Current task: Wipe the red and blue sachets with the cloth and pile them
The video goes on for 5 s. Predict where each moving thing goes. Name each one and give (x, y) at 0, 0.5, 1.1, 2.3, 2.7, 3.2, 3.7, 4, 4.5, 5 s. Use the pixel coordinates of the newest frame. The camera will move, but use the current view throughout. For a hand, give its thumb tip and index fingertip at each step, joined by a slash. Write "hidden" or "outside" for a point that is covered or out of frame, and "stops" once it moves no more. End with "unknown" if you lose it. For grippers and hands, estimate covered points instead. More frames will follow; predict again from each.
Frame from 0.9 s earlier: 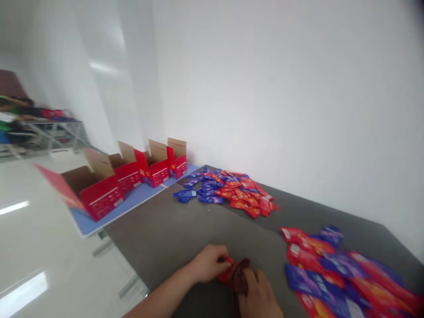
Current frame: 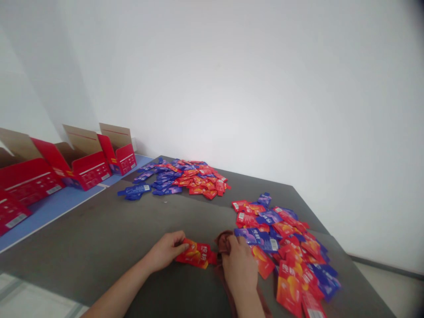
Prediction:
brown cloth: (231, 263) (222, 274) (231, 307) (222, 295) (218, 286) (219, 286) (205, 281) (214, 268) (219, 273) (219, 269)
red sachet: (195, 254) (191, 250) (192, 245) (190, 254) (189, 246) (195, 242) (192, 244) (193, 246) stops
left hand: (190, 243)/(182, 249) (190, 242)/(183, 248) (188, 236)/(182, 240) (181, 230)/(179, 240) (184, 238)/(186, 247) (191, 246)/(188, 254) (191, 247)/(187, 254) (191, 249)/(186, 256) stops
right hand: (227, 248)/(224, 245) (218, 252)/(215, 248) (209, 282)/(208, 278) (202, 268)/(201, 267) (198, 260)/(196, 259) (217, 241)/(220, 232) (207, 241)/(204, 239) (206, 237)/(206, 234) (209, 236)/(208, 234) (214, 232)/(214, 232)

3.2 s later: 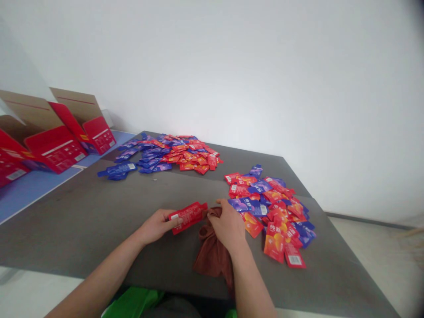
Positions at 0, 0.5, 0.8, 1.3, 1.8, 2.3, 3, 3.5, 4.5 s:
brown cloth: (213, 250) (200, 247) (208, 237) (212, 240) (213, 236) (215, 233) (206, 243) (209, 242) (210, 243)
red sachet: (187, 216) (185, 218) (187, 220) (186, 223) (187, 222) (187, 223) (184, 225) (182, 227) (182, 223)
right hand: (210, 213)/(212, 205) (200, 214)/(197, 212) (198, 212)/(198, 208) (201, 210)/(201, 208) (207, 205)/(206, 205) (208, 204)/(207, 205) (189, 219)/(188, 217) (192, 219)/(192, 217) (192, 220)/(193, 218)

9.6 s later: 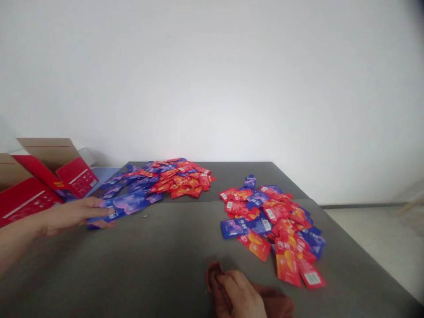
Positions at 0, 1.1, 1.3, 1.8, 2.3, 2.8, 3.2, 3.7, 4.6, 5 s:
brown cloth: (248, 296) (228, 284) (212, 276) (222, 269) (229, 261) (235, 262) (238, 266) (238, 267) (236, 263) (228, 277)
blue sachet: (126, 207) (191, 250) (178, 251) (186, 252) (189, 252) (190, 254) (194, 253) (195, 252) (196, 252) (187, 263)
left hand: (141, 213)/(132, 224) (190, 253)/(181, 265) (185, 255)/(181, 262) (187, 255)/(182, 266) (187, 254)/(179, 266) (187, 254)/(180, 265) (188, 254)/(177, 267) (187, 254)/(178, 266) (187, 254)/(178, 266) (186, 255)/(181, 265)
right hand: (223, 293)/(217, 282) (214, 229)/(213, 229) (191, 244)/(191, 239) (197, 237)/(197, 234) (202, 233)/(202, 232) (206, 235)/(205, 233) (219, 227)/(218, 227) (220, 232)/(218, 232) (216, 234)/(215, 234) (196, 252)/(197, 252)

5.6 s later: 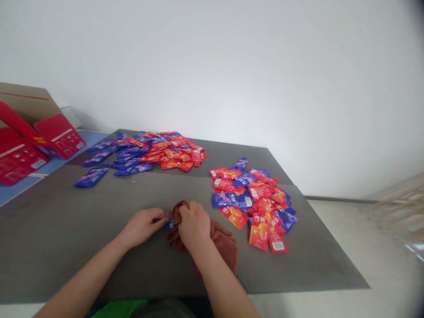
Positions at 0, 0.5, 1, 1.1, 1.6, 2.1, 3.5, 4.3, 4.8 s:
brown cloth: (209, 238) (228, 248) (227, 249) (227, 249) (227, 248) (227, 249) (210, 236) (210, 231) (210, 228)
blue sachet: (172, 221) (179, 218) (178, 217) (178, 217) (180, 217) (181, 216) (165, 226) (177, 223) (173, 225)
right hand: (184, 213)/(183, 214) (206, 216)/(207, 216) (206, 217)/(207, 218) (206, 216)/(207, 217) (207, 217)/(208, 218) (206, 217)/(207, 218) (182, 216)/(182, 214) (193, 202)/(193, 202) (187, 207)/(186, 205)

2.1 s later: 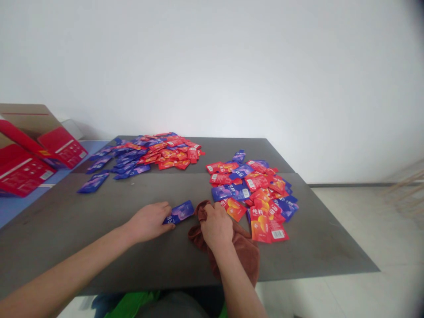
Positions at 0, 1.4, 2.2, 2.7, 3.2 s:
brown cloth: (227, 242) (208, 231) (209, 226) (208, 223) (211, 226)
blue sachet: (180, 213) (164, 224) (176, 220) (173, 223) (177, 218)
left hand: (172, 223)/(169, 221) (169, 212)/(167, 214) stops
right hand: (204, 213)/(206, 214) (179, 212)/(180, 211) (191, 199)/(191, 199) (184, 204)/(184, 203) (189, 199)/(189, 197)

